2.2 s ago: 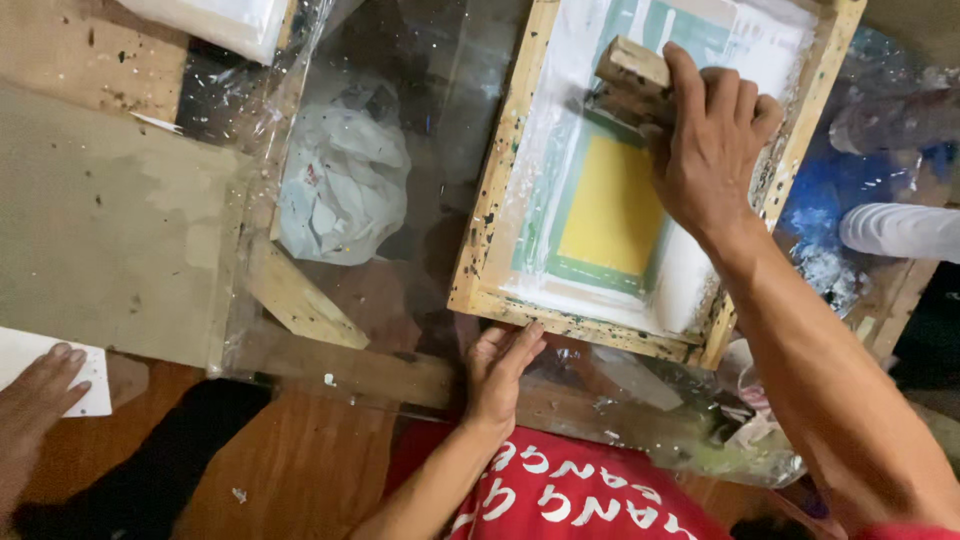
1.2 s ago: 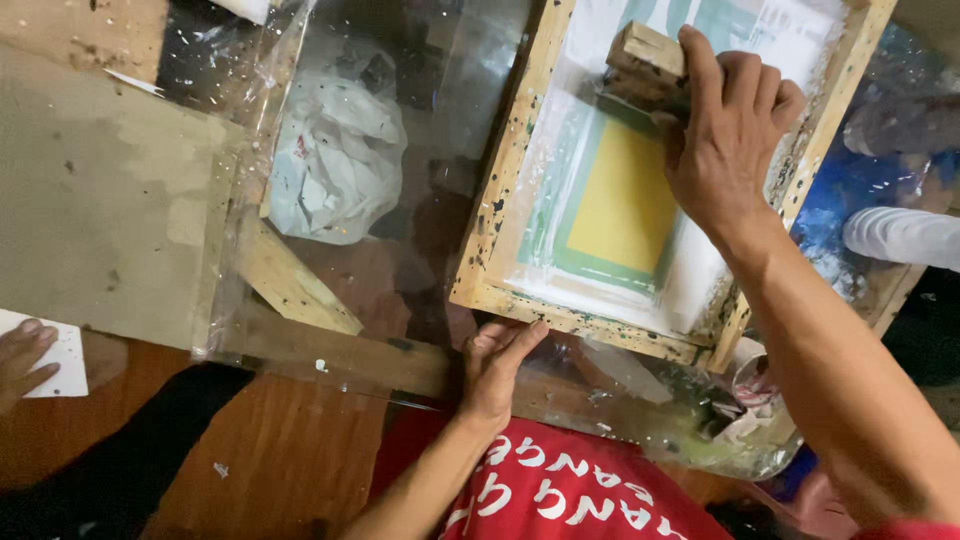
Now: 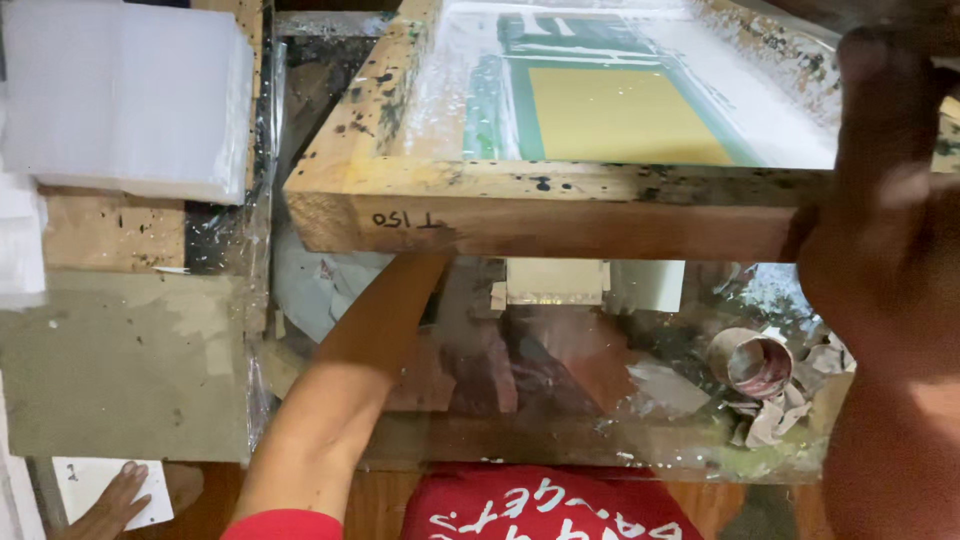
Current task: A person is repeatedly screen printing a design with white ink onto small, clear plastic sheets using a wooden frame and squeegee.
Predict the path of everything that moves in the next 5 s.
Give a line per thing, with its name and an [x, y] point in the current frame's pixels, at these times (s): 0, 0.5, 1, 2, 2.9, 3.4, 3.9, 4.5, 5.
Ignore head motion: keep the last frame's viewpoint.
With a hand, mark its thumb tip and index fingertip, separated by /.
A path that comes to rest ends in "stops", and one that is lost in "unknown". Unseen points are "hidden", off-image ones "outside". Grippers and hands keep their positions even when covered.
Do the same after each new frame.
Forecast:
wooden squeegee: [885, 21] [914, 37] [822, 71] [591, 119] [560, 332] [558, 163] [553, 293] [548, 187] [562, 286]
wooden screen printing frame: [630, 98] [630, 110] [636, 119] [577, 193] [554, 184] [567, 188] [562, 182] [556, 176] [553, 184]
left hand: [443, 181]/[455, 175] [439, 194]/[437, 198] [435, 262]/[434, 237] [526, 407]/[500, 396] [510, 387]/[492, 352] [523, 392]/[497, 391] [514, 375]/[506, 374] [512, 370]/[508, 358] [513, 370]/[507, 362]
right hand: [845, 128]/[880, 58] [826, 141]/[886, 79] [847, 149]/[901, 186] [614, 143]/[594, 109] [575, 357]/[558, 322] [573, 178]/[556, 155] [580, 316]/[550, 270] [568, 220]/[548, 174] [577, 311]/[553, 271]

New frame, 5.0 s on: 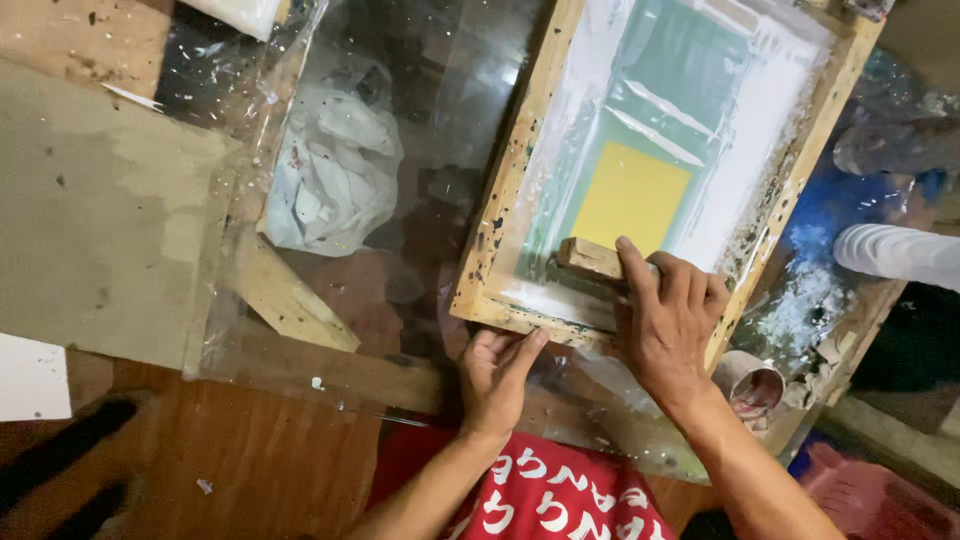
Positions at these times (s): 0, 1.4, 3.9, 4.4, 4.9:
wooden squeegee: [626, 267] [673, 128] hidden hidden [758, 291]
wooden screen printing frame: [663, 153] [663, 157] hidden hidden [716, 164]
clear plastic sheet with white print: hidden hidden [484, 219] [92, 209] [92, 209]
left hand: [543, 341]/[534, 329] [550, 346]/[548, 343] [378, 173]/[385, 159] outside [576, 418]/[540, 368]
right hand: [625, 296]/[630, 250] [669, 172]/[689, 103] unknown

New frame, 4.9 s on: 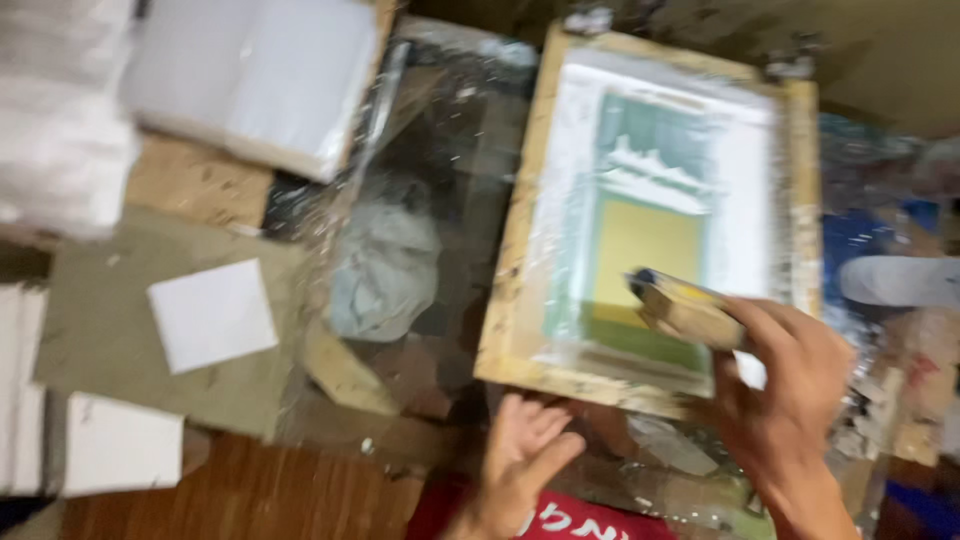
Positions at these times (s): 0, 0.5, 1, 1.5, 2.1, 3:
wooden squeegee: [705, 318] [656, 176] [634, 369] [645, 198] [615, 310] [617, 297]
wooden screen printing frame: [657, 225] [649, 225] [648, 229] [645, 230] [638, 222] [633, 221]
left hand: [578, 449]/[547, 410] [565, 427]/[546, 391] [568, 419]/[544, 395] [567, 420]/[537, 414] [550, 394]/[541, 386] [553, 390]/[542, 381]
right hand: [728, 347]/[725, 308] [670, 201]/[664, 176] [657, 388]/[638, 353] [662, 216]/[651, 189] [631, 340]/[615, 291] [624, 321]/[619, 274]

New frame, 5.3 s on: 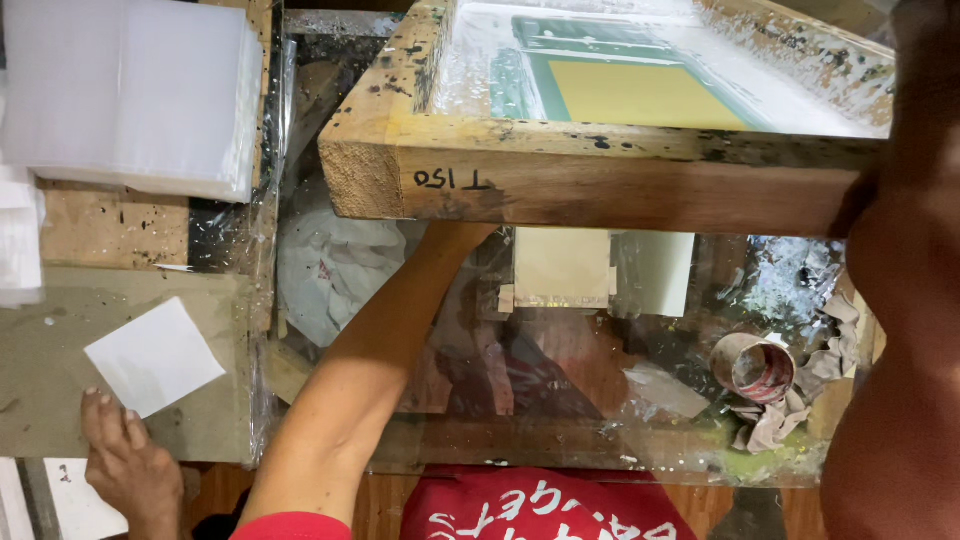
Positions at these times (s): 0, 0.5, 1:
left hand: [421, 170]/[505, 169] [497, 151]/[513, 155] [533, 186]/[529, 203]

